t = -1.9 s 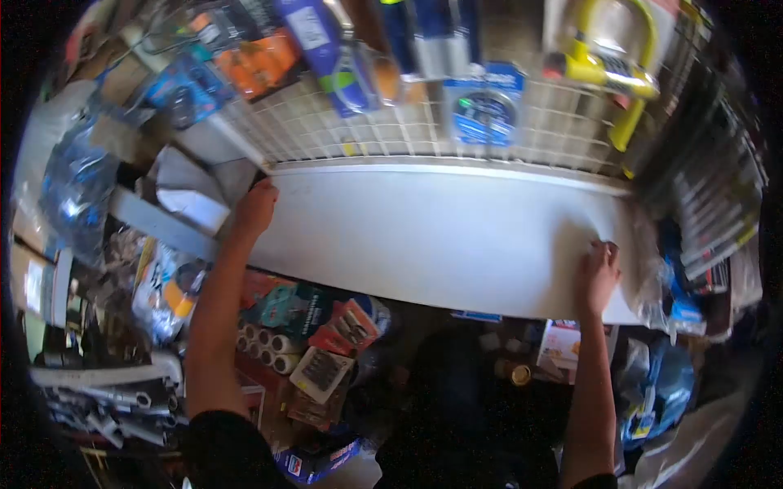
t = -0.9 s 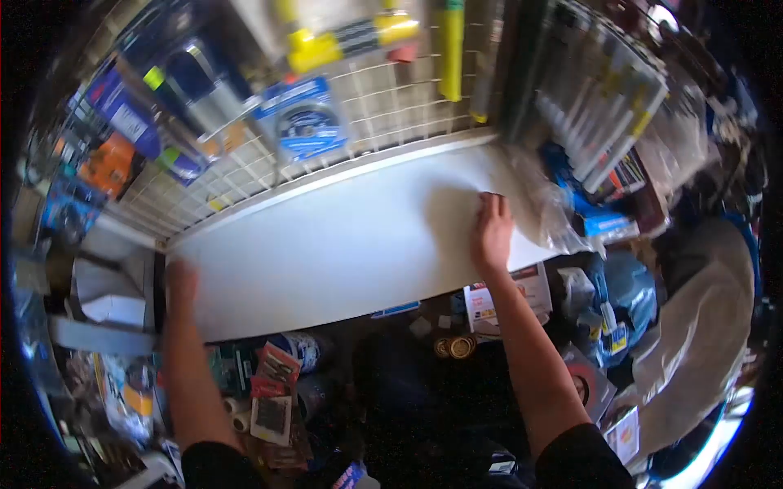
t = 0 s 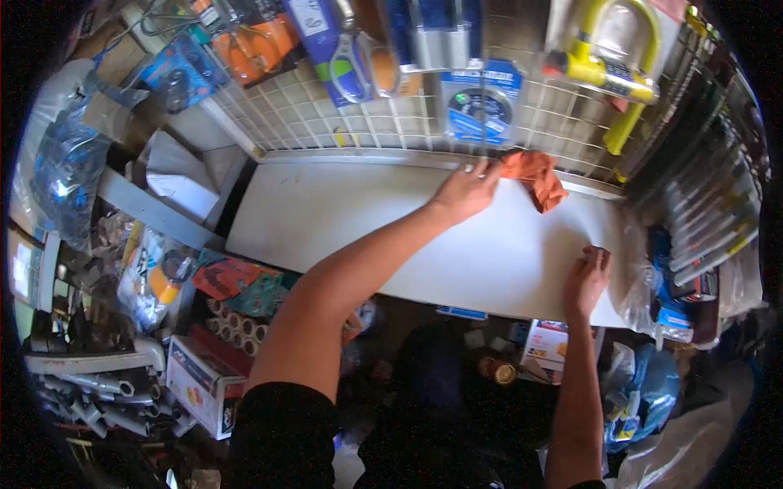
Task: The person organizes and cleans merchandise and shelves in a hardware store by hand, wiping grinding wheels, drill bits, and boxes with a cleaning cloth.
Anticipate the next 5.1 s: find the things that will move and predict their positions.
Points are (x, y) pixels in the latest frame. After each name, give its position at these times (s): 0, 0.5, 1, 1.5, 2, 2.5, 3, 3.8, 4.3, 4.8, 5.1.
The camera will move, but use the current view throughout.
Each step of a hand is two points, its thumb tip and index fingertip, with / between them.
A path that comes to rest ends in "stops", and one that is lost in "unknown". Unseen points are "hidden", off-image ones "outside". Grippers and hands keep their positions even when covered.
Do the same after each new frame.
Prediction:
orange cleaning cloth: (535, 176) (228, 174) (492, 251) (265, 232) (519, 276) (527, 269) (535, 261) (548, 316) (427, 422) (427, 414) (418, 404)
dark gray grinding wheel box: (594, 457) (594, 457) (594, 457) (594, 457) (594, 457) (594, 457) (594, 457) (594, 457) (594, 457) (569, 462) (570, 458)
left hand: (488, 189)/(493, 175) (255, 188)/(254, 185) (420, 272)/(424, 268) (270, 188)/(275, 176) (451, 273)/(455, 264) (286, 210)/(291, 188) (470, 238)/(478, 226) (485, 402)/(502, 377) (420, 413)/(421, 396) (432, 405)/(434, 386) (451, 397)/(453, 382)
right hand: (585, 260)/(589, 250) (584, 258)/(589, 247) (583, 259)/(587, 249) (579, 259)/(588, 249) (581, 259)/(587, 250) (579, 259)/(587, 249) (582, 258)/(586, 251) (582, 262)/(583, 255) (613, 458)/(625, 448) (587, 485)/(589, 477) outside

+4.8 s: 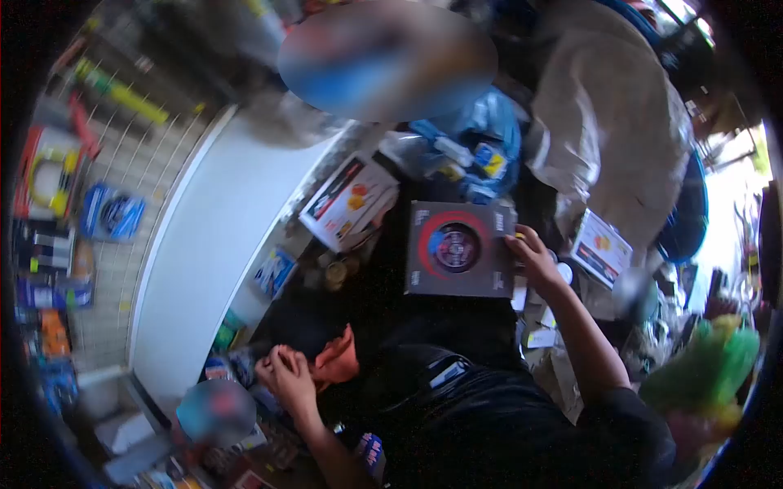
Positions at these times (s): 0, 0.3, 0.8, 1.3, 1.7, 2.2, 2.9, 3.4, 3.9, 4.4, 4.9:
white printed product box: (601, 248) (601, 248) (598, 250) (598, 249) (601, 244) (631, 239) (311, 326) (164, 346) (152, 359) (149, 366) (144, 368)
left hand: (298, 357)/(279, 347) (298, 339)/(288, 330) (298, 341)/(292, 336) (289, 354)/(284, 351) (284, 356)/(278, 349) (282, 338)/(273, 329) (269, 366)/(267, 317) (172, 366)/(169, 344) (166, 353)/(172, 335) (176, 338)/(142, 335) (151, 332)/(130, 341)
right hand: (509, 237)/(510, 228) (555, 245)/(547, 244) (595, 272)/(585, 277) (598, 258)/(589, 255) (606, 253)/(595, 250) (640, 265)/(632, 258) (383, 288)/(360, 257) (255, 253)/(229, 206) (356, 223)/(342, 203) (200, 244)/(190, 233) (219, 233)/(207, 221)

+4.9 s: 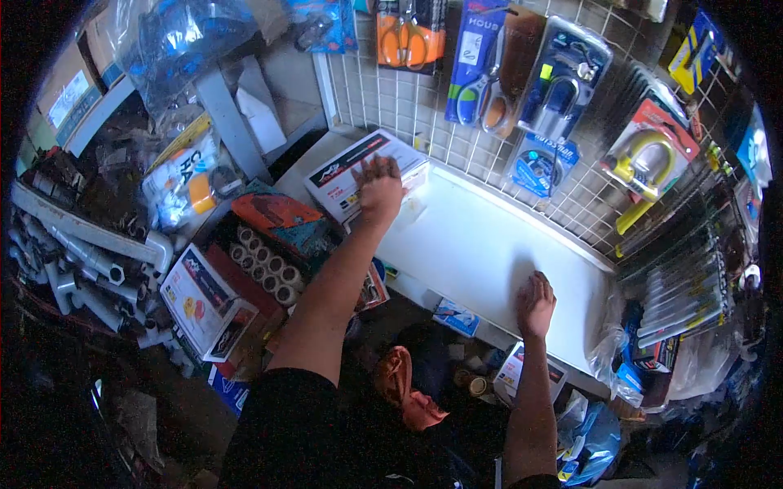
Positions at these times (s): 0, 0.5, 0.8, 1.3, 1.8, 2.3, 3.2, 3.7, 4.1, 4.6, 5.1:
white printed product box: (365, 176) (340, 164) (324, 160) (312, 152) (315, 153) (314, 153) (333, 170) stops
white printed product box with torn edge: (514, 374) (514, 374) (514, 374) (514, 374) (514, 374) (514, 374) (528, 377) (516, 363) (542, 378) (508, 382) (315, 135)
dark gray grinding wheel box: hidden hidden hidden hidden hidden hidden (515, 478) (514, 478) (516, 479) (516, 475) (530, 470)
left hand: (405, 189)/(391, 157) (379, 172)/(365, 143) (361, 163)/(343, 139) (343, 153)/(332, 130) (343, 158)/(336, 133) (339, 156)/(333, 135) (513, 364)/(503, 354) (499, 358)/(498, 351) (523, 375)/(517, 375) (448, 360)/(452, 353) (285, 150)/(291, 157)
right hand: (523, 292)/(533, 277) (529, 293)/(532, 278) (530, 295)/(533, 279) (527, 294)/(531, 279) (530, 295)/(533, 279) (521, 294)/(533, 276) outside outside outside outside outside

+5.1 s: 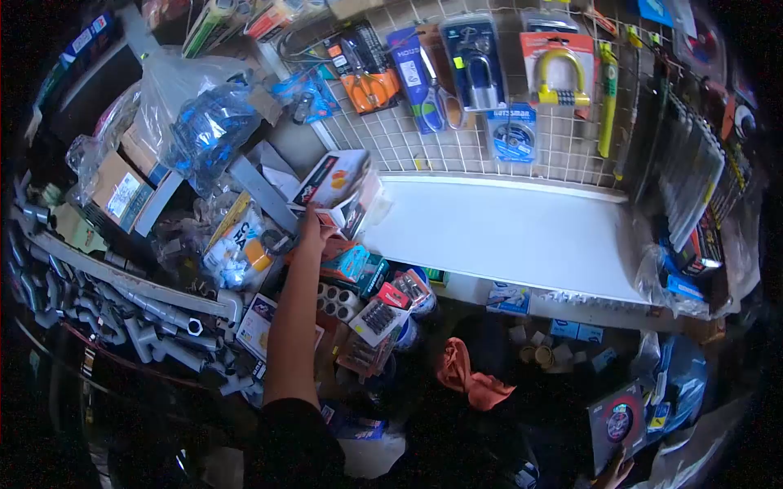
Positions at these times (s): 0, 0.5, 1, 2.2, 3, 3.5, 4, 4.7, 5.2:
dark gray grinding wheel box: (618, 424) (621, 423) (624, 424) (617, 420) (545, 385) (519, 364) (531, 345) (509, 344) (474, 330)
left hand: (313, 201)/(321, 207) (316, 210)/(315, 215) (341, 215)/(316, 203) (423, 273)/(428, 265) (523, 378)/(525, 361) (493, 362)/(492, 341) (495, 377)/(494, 348) (481, 349)/(476, 328) (448, 338)/(474, 330)
right hand: (620, 450)/(625, 450) (622, 448)/(622, 449) (622, 449)/(626, 450) (626, 450)/(638, 444) (595, 401)/(601, 383) (597, 412)/(615, 393) (597, 415)/(618, 395) (597, 414)/(614, 396) (595, 416)/(609, 399)

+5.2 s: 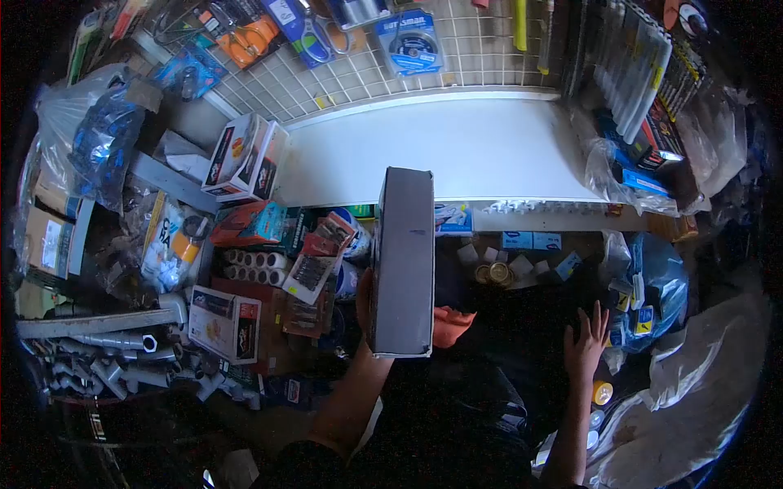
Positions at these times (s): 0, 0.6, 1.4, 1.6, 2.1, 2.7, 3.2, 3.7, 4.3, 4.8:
orange cleaning cloth: (451, 326) (451, 326) (451, 326) (451, 326) (451, 326) (449, 314) (433, 269) hidden hidden (499, 308)
dark gray grinding wheel box: (404, 262) (255, 214) (228, 148) stops
left hand: (375, 278)/(402, 263) (210, 243)/(226, 220) (207, 158)/(205, 157) (184, 169)/(171, 164) (365, 282)/(366, 269) (440, 311)/(438, 283) (428, 264)/(435, 248) (441, 271)/(450, 264) (511, 325)/(518, 316) (478, 310)/(483, 303)
right hand: (573, 330)/(584, 310) (575, 328)/(584, 310) (575, 327)/(585, 312) (575, 326)/(583, 309) (572, 327)/(584, 305) (573, 328)/(586, 306) (573, 327)/(587, 309) (562, 378)/(578, 356) (579, 458)/(580, 457) (546, 447)/(544, 459)

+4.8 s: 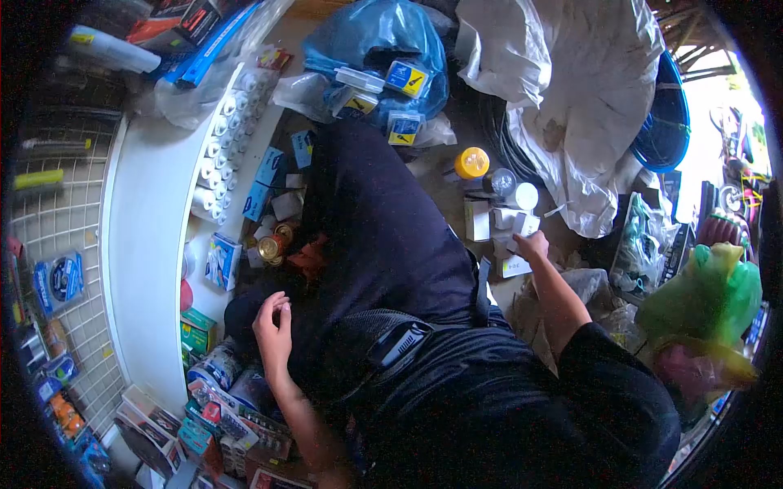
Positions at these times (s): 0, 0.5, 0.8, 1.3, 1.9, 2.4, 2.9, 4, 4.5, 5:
small white carton: (524, 229) (509, 244) (327, 261) (137, 342) (140, 372) (133, 384) (129, 379) (126, 373) stops
left hand: (285, 304)/(282, 293) (280, 313)/(276, 302) (244, 324)/(227, 324) (239, 320)/(223, 327) (235, 320)/(219, 328) (234, 323)/(219, 328) (244, 311)/(224, 320) (230, 323)/(218, 323) stops
right hand: (512, 236)/(527, 239) (527, 241)/(510, 238) (409, 241)/(397, 180) (149, 338)/(131, 331) (146, 370)/(129, 363) (147, 379)/(128, 379) (132, 377)/(120, 378) (212, 299)/(193, 292) (542, 234)/(550, 228) (498, 261)/(534, 233)

